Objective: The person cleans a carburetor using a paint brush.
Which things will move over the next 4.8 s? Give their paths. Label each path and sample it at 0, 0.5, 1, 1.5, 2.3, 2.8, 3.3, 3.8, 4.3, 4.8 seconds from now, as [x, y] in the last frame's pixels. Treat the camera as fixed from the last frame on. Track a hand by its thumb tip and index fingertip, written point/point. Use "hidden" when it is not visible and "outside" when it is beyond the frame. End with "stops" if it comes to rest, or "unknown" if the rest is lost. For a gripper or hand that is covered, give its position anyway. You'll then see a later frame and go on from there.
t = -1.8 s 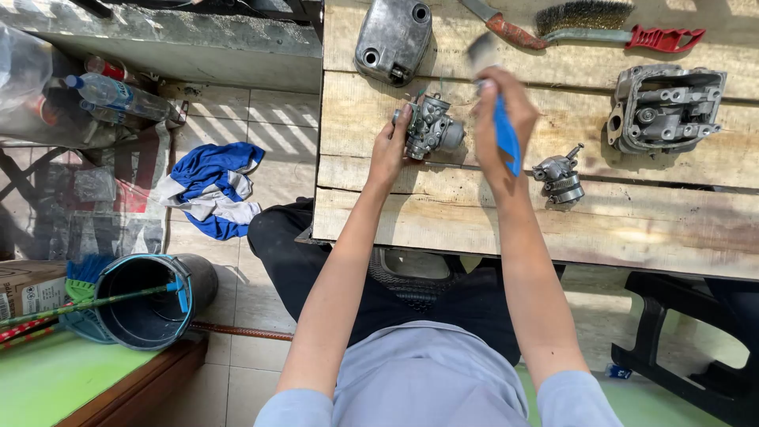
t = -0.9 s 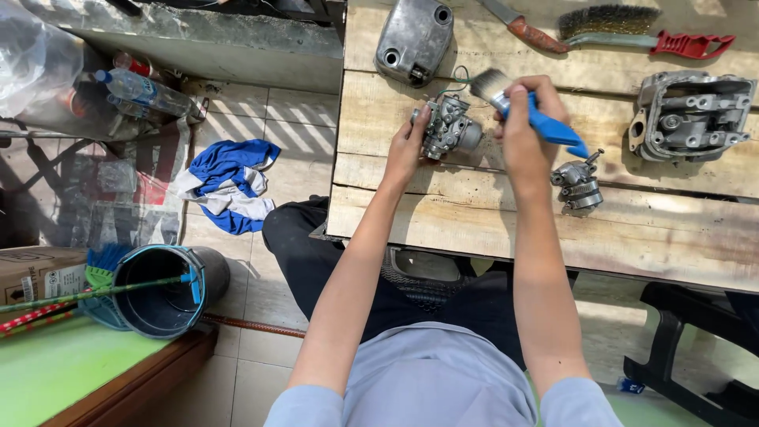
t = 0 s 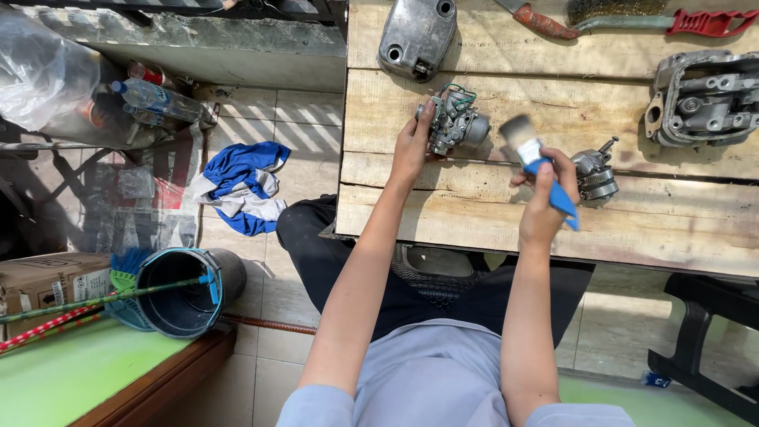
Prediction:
large metal carburetor with green wire: [454, 122] [451, 122] [452, 119] [452, 116] [453, 92] [440, 99] [440, 96] [445, 96] [431, 89] [446, 91]
paint brush with blue handle: [537, 170] [522, 173] [492, 177] [499, 177] [495, 176] [527, 166] [515, 163] [496, 143] [504, 139] [525, 114]
left hand: [428, 106]/[440, 119] [426, 105]/[438, 120] [426, 103]/[438, 116] [427, 101]/[434, 124] [415, 92]/[440, 94] [403, 105]/[448, 103] [405, 104]/[446, 105] [423, 99]/[451, 105] [403, 97]/[445, 100] [420, 100]/[447, 120]
right hand: [545, 162]/[545, 154] [525, 174]/[534, 162] [499, 174]/[501, 168] [498, 172]/[504, 165] [500, 178]/[509, 165] [521, 177]/[540, 161] [517, 164]/[526, 150] [488, 150]/[503, 131] [498, 138]/[491, 117] [515, 120]/[511, 90]

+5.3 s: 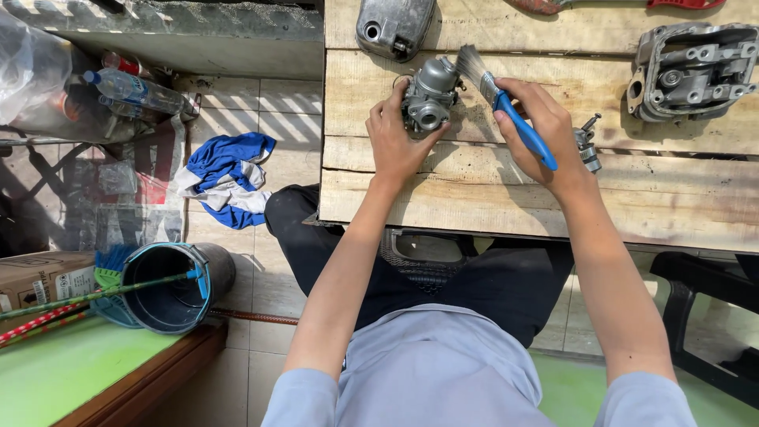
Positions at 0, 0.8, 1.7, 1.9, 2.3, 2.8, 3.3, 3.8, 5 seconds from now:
large metal carburetor with green wire: [431, 96] [425, 80] stops
paint brush with blue handle: [504, 104] [473, 119] [461, 119] [476, 128] [473, 106] [490, 49] [490, 43] [482, 45] [492, 38]
left hand: [449, 127]/[402, 78] [425, 90]/[398, 65] [422, 85]/[398, 65] [423, 85]/[399, 64] [429, 91]/[400, 63] [426, 92]/[399, 67] stops
right hand: [498, 111]/[501, 78] [483, 109]/[479, 101] [460, 119]/[461, 94] [472, 133]/[470, 115] [469, 102]/[466, 91] [488, 27]/[480, 31] [475, 28]/[470, 37] [466, 18]/[460, 47] [476, 7]/[475, 50]

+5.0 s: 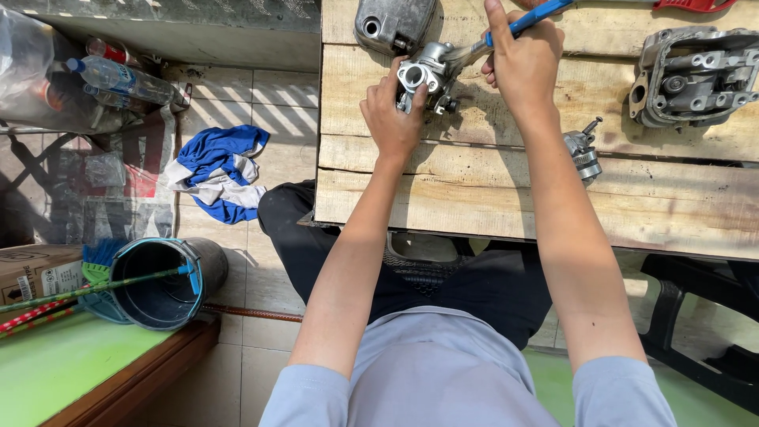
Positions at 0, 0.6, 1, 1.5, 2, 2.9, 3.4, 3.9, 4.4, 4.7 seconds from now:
paint brush with blue handle: [504, 33] [529, 23] [524, 22] [519, 43] [514, 54] [509, 43] [529, 35] [515, 45] [523, 41] [516, 44]
right hand: [490, 0]/[485, 45] outside/[495, 27] outside/[497, 29] [523, 14]/[492, 44] [513, 24]/[488, 58] [510, 14]/[499, 55] [528, 10]/[517, 55] [505, 24]/[503, 58] [516, 19]/[514, 47] [507, 21]/[497, 52]

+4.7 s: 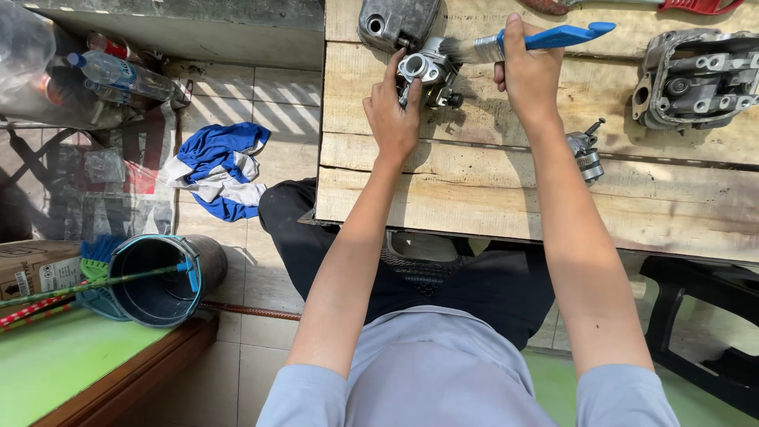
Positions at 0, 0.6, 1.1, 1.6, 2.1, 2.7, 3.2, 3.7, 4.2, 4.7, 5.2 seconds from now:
large metal carburetor with green wire: [431, 74] [428, 72] [427, 70] [429, 66] [465, 86] [457, 82] stops
paint brush with blue handle: [519, 43] [506, 71] [509, 90] [496, 118] [534, 160] [459, 163] [475, 157] [492, 144] [498, 141] [502, 126] [496, 133]
left hand: [420, 81]/[402, 52] [430, 87]/[397, 52] [432, 88]/[395, 51] [424, 90]/[396, 52] [466, 101]/[436, 62] [435, 88]/[423, 75] [454, 96]/[432, 97] [461, 100]/[432, 103] [456, 94]/[435, 103] [438, 87]/[427, 100] [434, 85]/[428, 96]
right hand: [511, 20]/[500, 50] [486, 48]/[474, 45] [486, 74]/[477, 69] [485, 110]/[484, 92] [535, 153]/[536, 133] [453, 150]/[459, 131] [464, 146]/[467, 131] [480, 131]/[482, 116] [491, 123]/[485, 118] [489, 107]/[477, 115] [484, 114]/[473, 119]

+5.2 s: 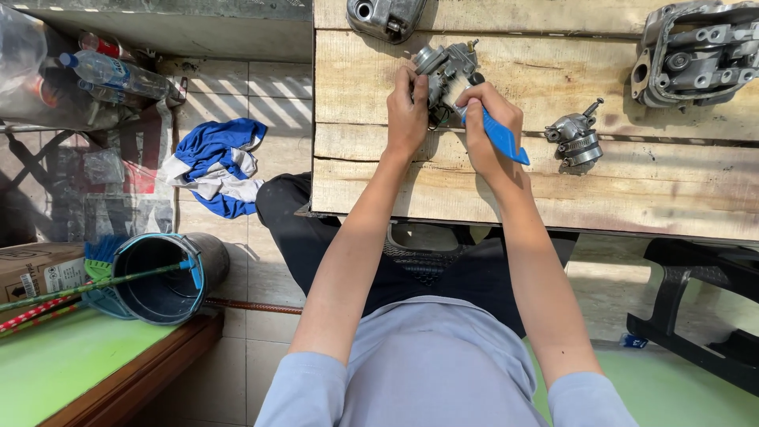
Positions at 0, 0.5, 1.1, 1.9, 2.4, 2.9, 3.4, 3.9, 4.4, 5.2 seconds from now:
large metal carburetor with green wire: [446, 74] [448, 74] [445, 74] [444, 76] [437, 73] [437, 68] [450, 57] stops
paint brush with blue handle: [485, 119] [531, 124] [469, 144] [501, 151] [482, 151] [492, 134] [530, 102] [503, 104] [511, 83] [532, 50]
left hand: [423, 73]/[418, 85] [431, 77]/[422, 86] [424, 74]/[418, 89] [436, 78]/[415, 75] [425, 70]/[410, 79] [398, 57]/[396, 64] [420, 40]/[425, 57] [424, 37]/[417, 47] [426, 37]/[405, 42] [426, 38]/[407, 43]
right hand: [472, 99]/[461, 105] [517, 109]/[504, 118] [461, 139]/[456, 133] [491, 139]/[486, 139] [473, 145]/[469, 141] [482, 131]/[497, 96] [521, 93]/[536, 66] [490, 99]/[495, 81] [507, 70]/[492, 70] [527, 33]/[502, 49]

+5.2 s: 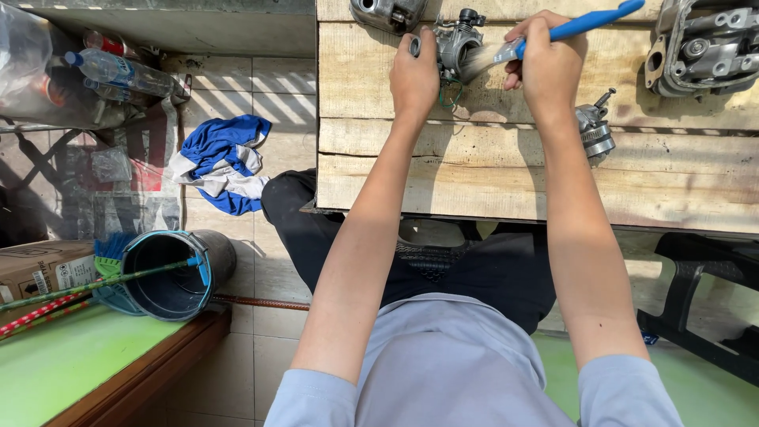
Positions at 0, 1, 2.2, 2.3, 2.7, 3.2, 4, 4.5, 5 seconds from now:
large metal carburetor with green wire: [454, 49] [452, 49] [454, 47] [453, 49] [452, 48] [455, 49] [453, 49] [451, 51] [455, 28]
paint brush with blue handle: [540, 39] [528, 86] [514, 77] [516, 73] [528, 51] [521, 62] [529, 61] [584, 75] [579, 119]
right hand: [535, 22]/[509, 39] [513, 75]/[512, 66] [497, 65]/[499, 56] [507, 58]/[508, 49] [506, 48]/[513, 29] [501, 57]/[504, 40] [504, 57]/[504, 45] [570, 63]/[574, 52] [571, 102]/[575, 95]

